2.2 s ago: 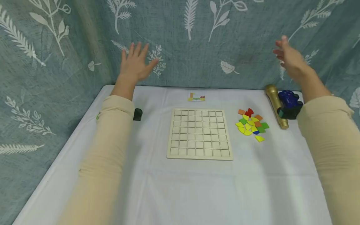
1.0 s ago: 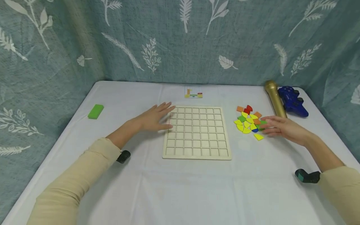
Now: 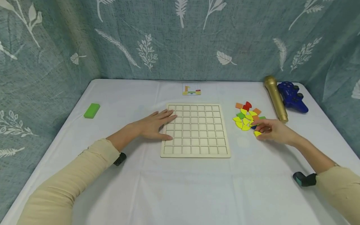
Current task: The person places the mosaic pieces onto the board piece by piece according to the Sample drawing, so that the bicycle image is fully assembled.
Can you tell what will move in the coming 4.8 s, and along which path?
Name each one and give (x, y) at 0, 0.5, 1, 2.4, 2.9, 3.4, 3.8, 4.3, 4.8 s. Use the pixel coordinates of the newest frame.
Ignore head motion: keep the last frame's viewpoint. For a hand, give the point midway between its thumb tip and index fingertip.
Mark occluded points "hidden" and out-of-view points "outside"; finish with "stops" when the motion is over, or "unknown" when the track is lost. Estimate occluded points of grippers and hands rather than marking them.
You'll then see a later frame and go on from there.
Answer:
yellow mosaic piece: (257, 134) (251, 125) (232, 117) (196, 119) (192, 120) stops
right hand: (245, 131) (239, 126) (220, 119) (187, 117) (183, 119) (183, 119) (183, 117) (191, 114) (215, 110)

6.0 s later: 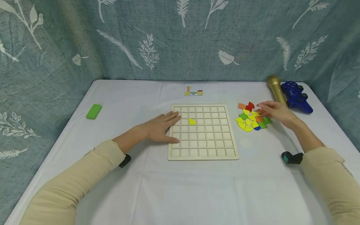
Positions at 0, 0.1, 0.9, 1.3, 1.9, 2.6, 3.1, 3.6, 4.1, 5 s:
orange square mosaic piece: (259, 119) (259, 119) (259, 120) (260, 121) (261, 119) (247, 117) (224, 115) (208, 118) (194, 119) (187, 121)
right hand: (249, 105) (248, 106) (246, 116) (247, 118) (248, 116) (235, 113) (217, 113) (199, 115) (186, 116) (181, 115)

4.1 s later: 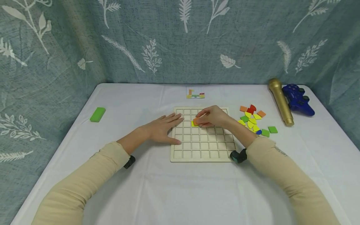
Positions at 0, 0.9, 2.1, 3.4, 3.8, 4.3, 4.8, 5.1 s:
orange square mosaic piece: (196, 121) (189, 123) stops
right hand: (189, 119) (183, 118) (185, 116) (188, 115) (209, 108) (237, 100) (250, 101) (249, 106)

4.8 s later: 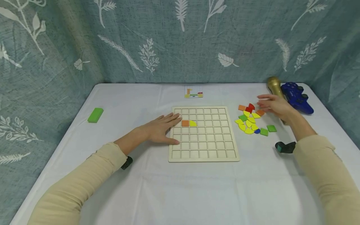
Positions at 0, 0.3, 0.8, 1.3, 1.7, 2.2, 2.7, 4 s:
orange square mosaic piece: (260, 112) (260, 112) (262, 114) (263, 114) (264, 115) (266, 115) (262, 114) (207, 127)
right hand: (248, 100) (248, 105) (251, 111) (252, 113) (251, 114) (254, 115) (251, 112) (201, 125)

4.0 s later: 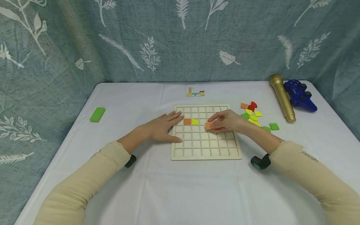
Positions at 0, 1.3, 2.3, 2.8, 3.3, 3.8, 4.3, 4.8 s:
orange square mosaic piece: (209, 126) (188, 128) stops
right hand: (202, 123) (183, 125) (200, 113) (224, 101) (231, 97) (231, 103) stops

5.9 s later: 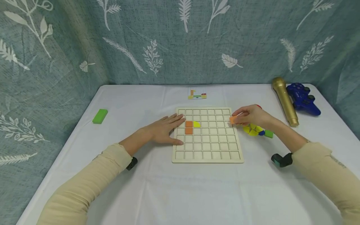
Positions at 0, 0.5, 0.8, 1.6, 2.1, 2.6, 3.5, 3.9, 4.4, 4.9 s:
orange square mosaic piece: (233, 119) (217, 132) (207, 137) (191, 138) stops
right hand: (225, 118) (209, 129) (200, 134) (185, 136) (183, 135) (185, 134) (226, 114) (238, 116) (242, 120) (240, 128)

